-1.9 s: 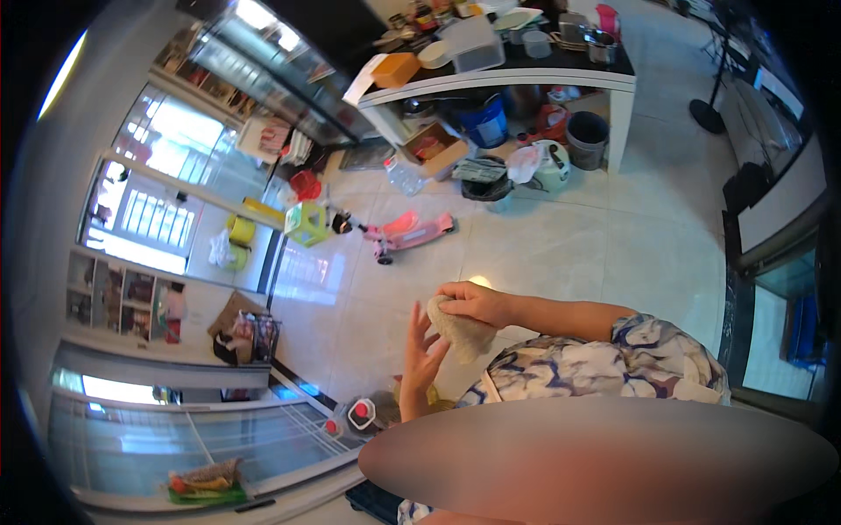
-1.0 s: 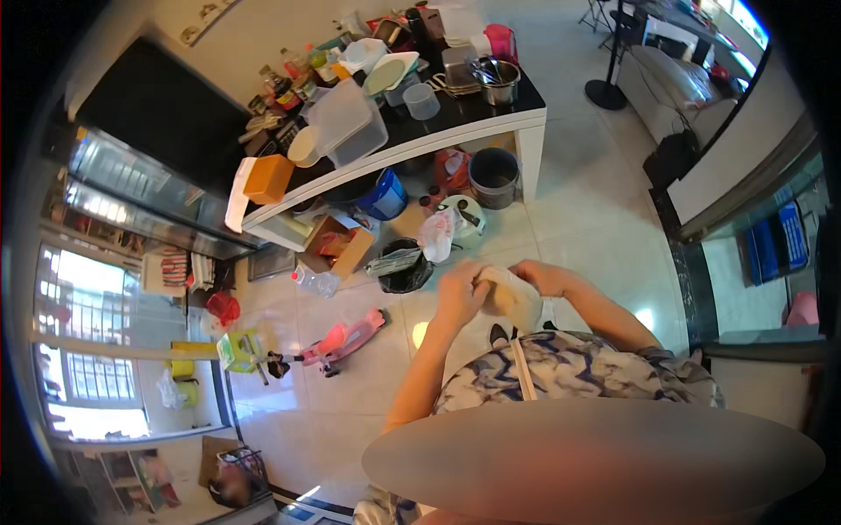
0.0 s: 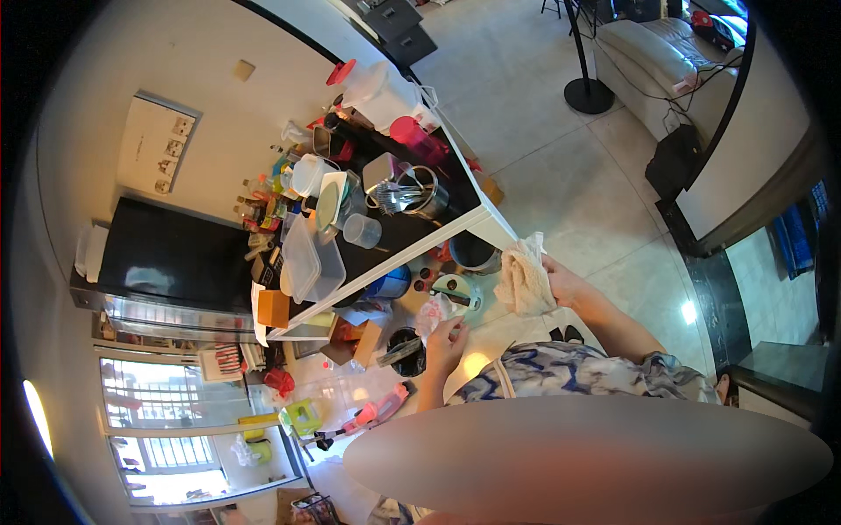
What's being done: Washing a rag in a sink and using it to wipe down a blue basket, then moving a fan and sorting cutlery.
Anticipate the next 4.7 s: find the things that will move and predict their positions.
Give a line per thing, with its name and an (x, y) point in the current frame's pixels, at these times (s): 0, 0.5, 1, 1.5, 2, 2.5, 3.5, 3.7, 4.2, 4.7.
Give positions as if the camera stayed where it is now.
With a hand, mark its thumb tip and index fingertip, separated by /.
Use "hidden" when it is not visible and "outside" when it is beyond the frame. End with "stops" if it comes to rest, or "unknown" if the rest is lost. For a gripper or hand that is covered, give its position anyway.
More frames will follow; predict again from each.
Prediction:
off-white rag: (524, 277) (544, 273) (655, 329) (708, 356) (755, 270) (784, 200) (770, 205) (770, 206) (774, 202) (769, 279)
left hand: (466, 328)/(462, 318) (471, 324)/(466, 314) (546, 307)/(547, 298) (661, 301)/(671, 281) (747, 297)/(750, 277) (780, 201)/(786, 186) (745, 183)/(762, 167) (746, 185)/(762, 169) (756, 188)/(766, 174) (756, 301)/(766, 290)
right hand: (520, 272)/(510, 260) (535, 251)/(526, 250) (651, 312)/(647, 313) (727, 330)/(718, 330) (770, 278)/(765, 274) (819, 255)/(814, 257) unknown

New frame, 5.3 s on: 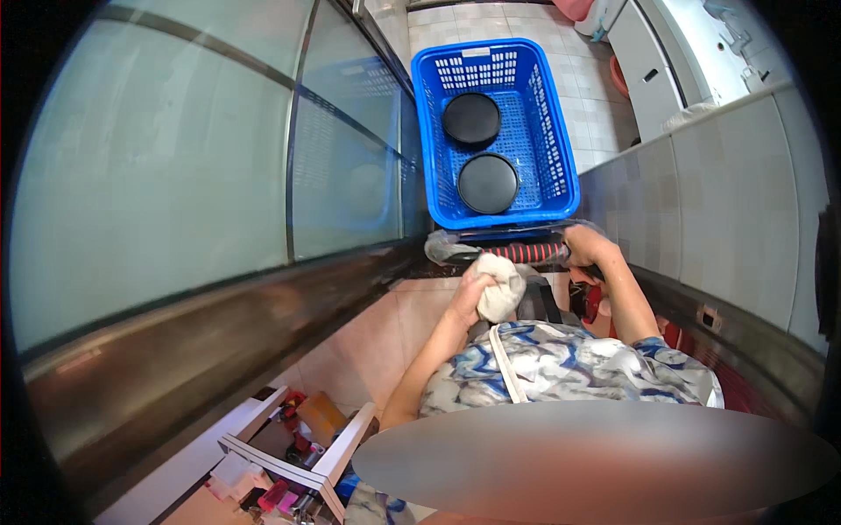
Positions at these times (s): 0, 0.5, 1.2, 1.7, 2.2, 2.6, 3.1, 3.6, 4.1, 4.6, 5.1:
off-white rag: (498, 286) (474, 298) (500, 258) (462, 272) (481, 272) (486, 276) (461, 318) (425, 363) (451, 372) (504, 347) (493, 214)
push cart with blue basket: (491, 142) (480, 152) (468, 156) (454, 176) (455, 183) (460, 193) (443, 220) (413, 243) (414, 245) (408, 238) (359, 215)
left hand: (491, 282)/(500, 263) (475, 297)/(485, 282) (503, 270)/(491, 255) (464, 274)/(457, 265) (483, 272)/(474, 265) (488, 276)/(480, 274) (465, 313)/(456, 316) (427, 353)/(417, 358) (443, 364)/(434, 373) (488, 338)/(481, 357) (490, 210)/(477, 228)
right hand: (569, 265)/(568, 254) (535, 277)/(540, 268) (523, 282)/(526, 272) (488, 290)/(490, 281) (502, 284)/(503, 274) (505, 294)/(503, 278) (481, 337)/(480, 320) (455, 379)/(452, 368) (481, 386)/(472, 375) (549, 342)/(534, 341) (540, 194)/(525, 199)

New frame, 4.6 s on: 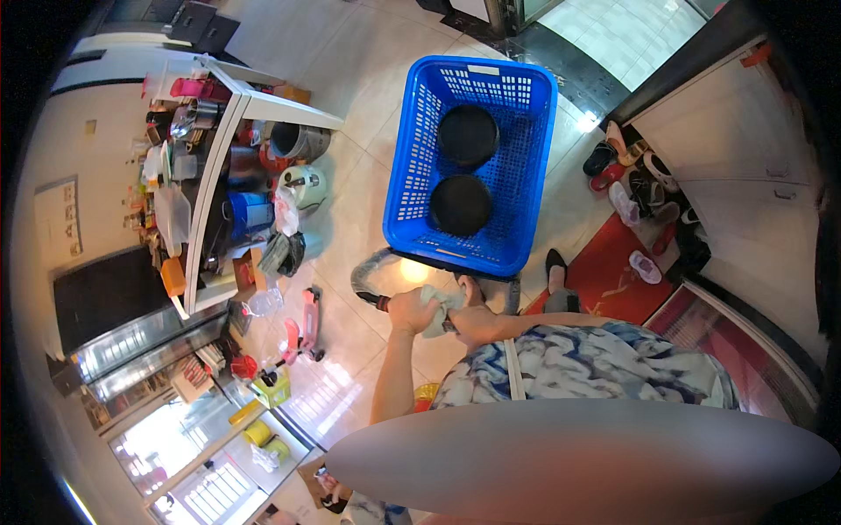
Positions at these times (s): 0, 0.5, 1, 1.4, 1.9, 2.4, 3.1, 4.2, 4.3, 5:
off-white rag: (440, 308) (512, 270) (587, 191) (604, 102) outside outside outside outside outside outside
push cart with blue basket: (470, 168) (434, 134) (459, 101) (468, 45) (420, 7) outside outside outside outside outside
left hand: (438, 298)/(426, 296) (512, 269)/(497, 258) (593, 201)/(567, 183) (598, 92)/(576, 97) outside/(545, 7) outside outside outside outside outside
right hand: (460, 334)/(457, 321) (550, 293)/(545, 275) (616, 194)/(605, 178) (623, 79)/(618, 64) outside outside outside outside outside outside

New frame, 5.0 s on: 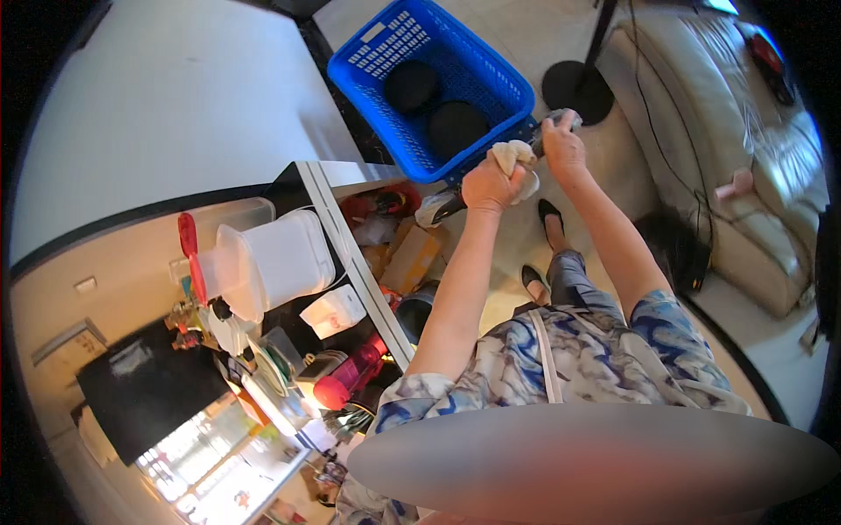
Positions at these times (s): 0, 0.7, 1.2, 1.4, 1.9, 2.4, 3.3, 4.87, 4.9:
off-white rag: (516, 163) (511, 67) (517, 69) (517, 57) (476, 42) (420, 28) (438, 90) stops
push cart with blue basket: (434, 97) (409, 47) (420, 32) (427, 22) (424, 1) outside outside stops
black pedestal fan: (595, 46) (595, 46) (595, 46) (595, 46) (595, 46) (595, 46) (595, 46) (724, 85) (722, 82)
left hand: (529, 162)/(506, 154) (520, 70)/(494, 64) (524, 79)/(502, 67) (522, 65)/(504, 58) (481, 42)/(465, 44) (423, 29)/(406, 41) (420, 78)/(437, 78) stops
right hand: (559, 134)/(559, 123) (543, 46)/(542, 43) (548, 63)/(545, 59) (549, 57)/(544, 52) (518, 54)/(520, 52) (458, 52)/(467, 48) (598, 150)/(595, 159) (667, 130)/(670, 133) (664, 130)/(668, 133)

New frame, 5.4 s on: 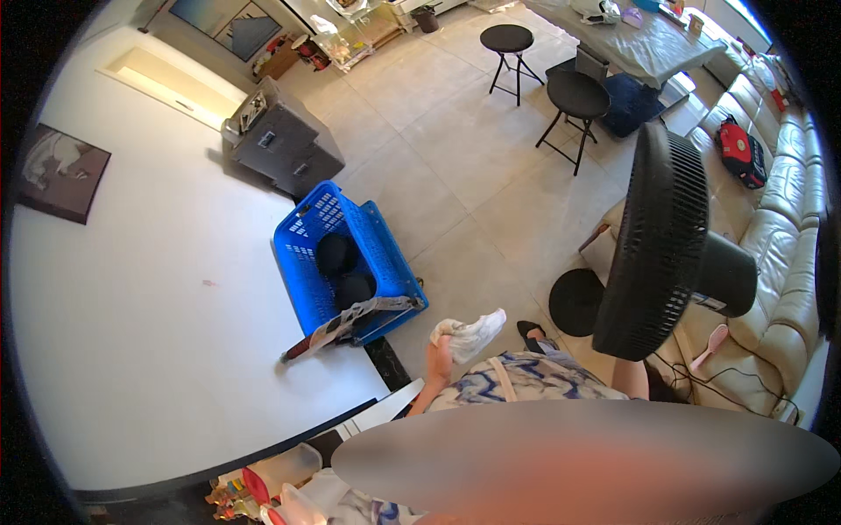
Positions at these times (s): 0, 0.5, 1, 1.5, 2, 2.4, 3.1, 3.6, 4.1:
off-white rag: (468, 336) (451, 355) (454, 350) (451, 362) (451, 360) (455, 343) (446, 387) (406, 431) (371, 424)
black pedestal fan: (664, 252) (680, 248) (662, 263) (684, 276) (699, 296) (664, 245) hidden hidden hidden
left hand: (448, 334)/(458, 328) (434, 351)/(443, 343) (430, 346)/(440, 338) (432, 355)/(441, 350) (433, 359)/(439, 353) (452, 343)/(459, 337) (436, 409)/(420, 400) (450, 520)/(447, 514) outside
right hand: (627, 286)/(627, 282) (639, 279)/(638, 276) (663, 373)/(661, 372) (667, 406)/(664, 405) (651, 361)/(648, 363) (547, 307)/(544, 303) (446, 356)/(443, 356) (370, 416)/(370, 416) (341, 397)/(318, 388)

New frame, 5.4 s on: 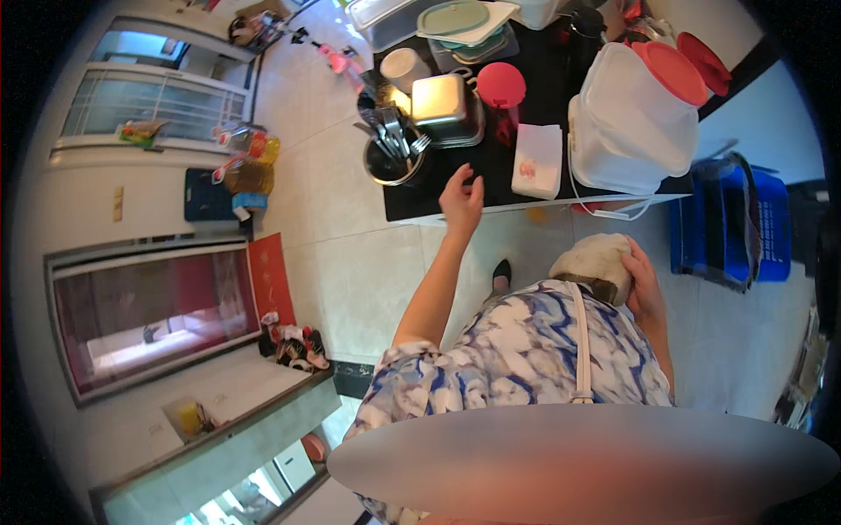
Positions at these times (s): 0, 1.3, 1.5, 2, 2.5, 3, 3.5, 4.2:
off-white rag: (594, 266) (665, 290) (650, 285) (620, 276) (600, 219) (601, 201) stops
bunch of metal cutlery: (390, 131) (495, 127) (482, 127) (423, 166) (424, 259) (456, 265) (420, 302) (401, 339)
round steel pot: (396, 159) (396, 159) (396, 159) (396, 159) (396, 159) (396, 159) (505, 176) (418, 230)
left hand: (476, 177)/(464, 165) (507, 139)/(496, 137) (495, 134)/(488, 134) (409, 136)/(408, 144) (423, 238)/(417, 242) (465, 242)/(456, 241) (437, 280)/(430, 280) (400, 323)/(396, 327)
right hand: (624, 256)/(612, 237) (669, 289)/(660, 254) unknown

